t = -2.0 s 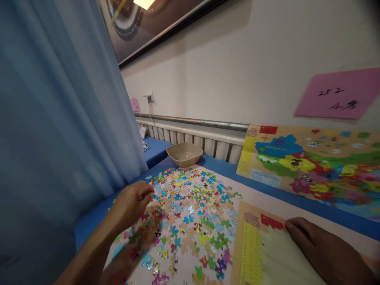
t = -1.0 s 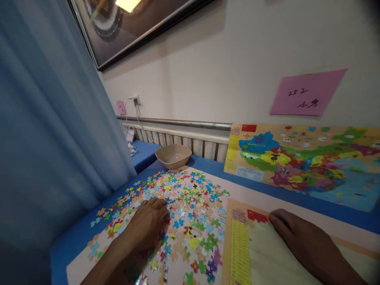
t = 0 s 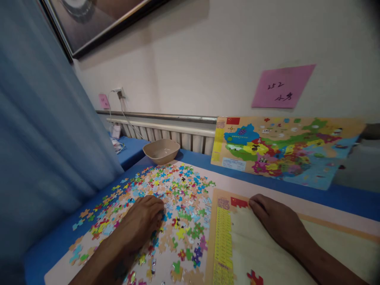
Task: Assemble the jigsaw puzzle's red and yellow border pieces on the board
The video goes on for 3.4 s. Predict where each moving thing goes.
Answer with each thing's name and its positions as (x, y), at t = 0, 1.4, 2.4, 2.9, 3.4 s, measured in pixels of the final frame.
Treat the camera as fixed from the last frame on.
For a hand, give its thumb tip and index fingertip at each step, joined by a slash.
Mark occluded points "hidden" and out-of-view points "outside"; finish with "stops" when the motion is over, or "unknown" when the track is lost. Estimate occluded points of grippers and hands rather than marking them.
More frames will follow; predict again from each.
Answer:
left hand: (160, 214)/(167, 214) (125, 193)/(129, 190) (99, 181)/(107, 181) (102, 181)/(110, 182) (143, 166)/(141, 168)

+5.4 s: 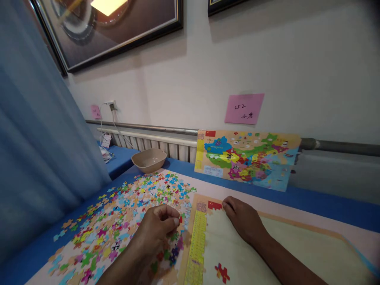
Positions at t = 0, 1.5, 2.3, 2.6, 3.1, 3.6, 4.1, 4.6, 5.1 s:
small red and tan puzzle piece: hidden (194, 235) (186, 251) (187, 251) (190, 223) (192, 224) (192, 223) (186, 217) (190, 222)
right hand: (225, 201)/(224, 208) (199, 234)/(202, 242) (223, 202)/(223, 207) (224, 203)/(223, 207) (214, 212)/(211, 214) (197, 235)/(194, 222) (197, 234)/(197, 228) (232, 194)/(228, 195) (235, 190)/(231, 193)

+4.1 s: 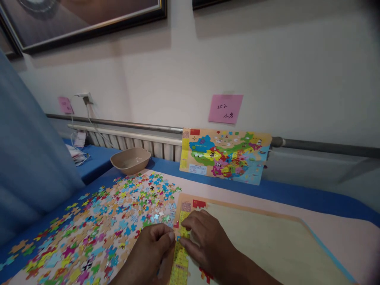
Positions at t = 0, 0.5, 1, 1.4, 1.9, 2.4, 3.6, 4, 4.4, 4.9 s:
small red and tan puzzle piece: (176, 226) (170, 221) (175, 225) (179, 232) (183, 240) (186, 239) (182, 235) (180, 234) (182, 236) (179, 240)
left hand: (179, 231)/(170, 245) (172, 223)/(163, 241) (176, 228)/(169, 245) (180, 237)/(172, 252) (176, 233)/(171, 248) (176, 234)/(171, 248) (179, 237)/(170, 250) (183, 241)/(171, 255) (184, 242)/(177, 253) (181, 242)/(175, 252)
right hand: (181, 237)/(182, 231) (216, 192)/(212, 194) (218, 189)/(214, 192) (194, 227)/(184, 225) (190, 240)/(187, 246) (186, 240)/(189, 247) (186, 235)/(187, 241) (181, 238)/(185, 245) (181, 245)/(187, 248) (183, 248)/(188, 251)

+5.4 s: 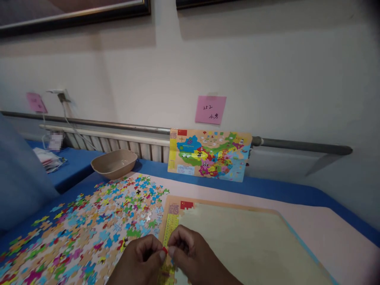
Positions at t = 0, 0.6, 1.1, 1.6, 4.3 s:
small red and tan puzzle piece: (165, 250) (167, 245) (176, 234) (196, 252) (196, 255)
left hand: (169, 247)/(160, 260) (165, 244)/(160, 255) (164, 245)/(163, 246) (144, 229)/(143, 233) unknown
right hand: (171, 254)/(171, 252) (171, 250)/(173, 252) (180, 233)/(181, 237) (204, 248)/(205, 251) (204, 231)/(202, 233)

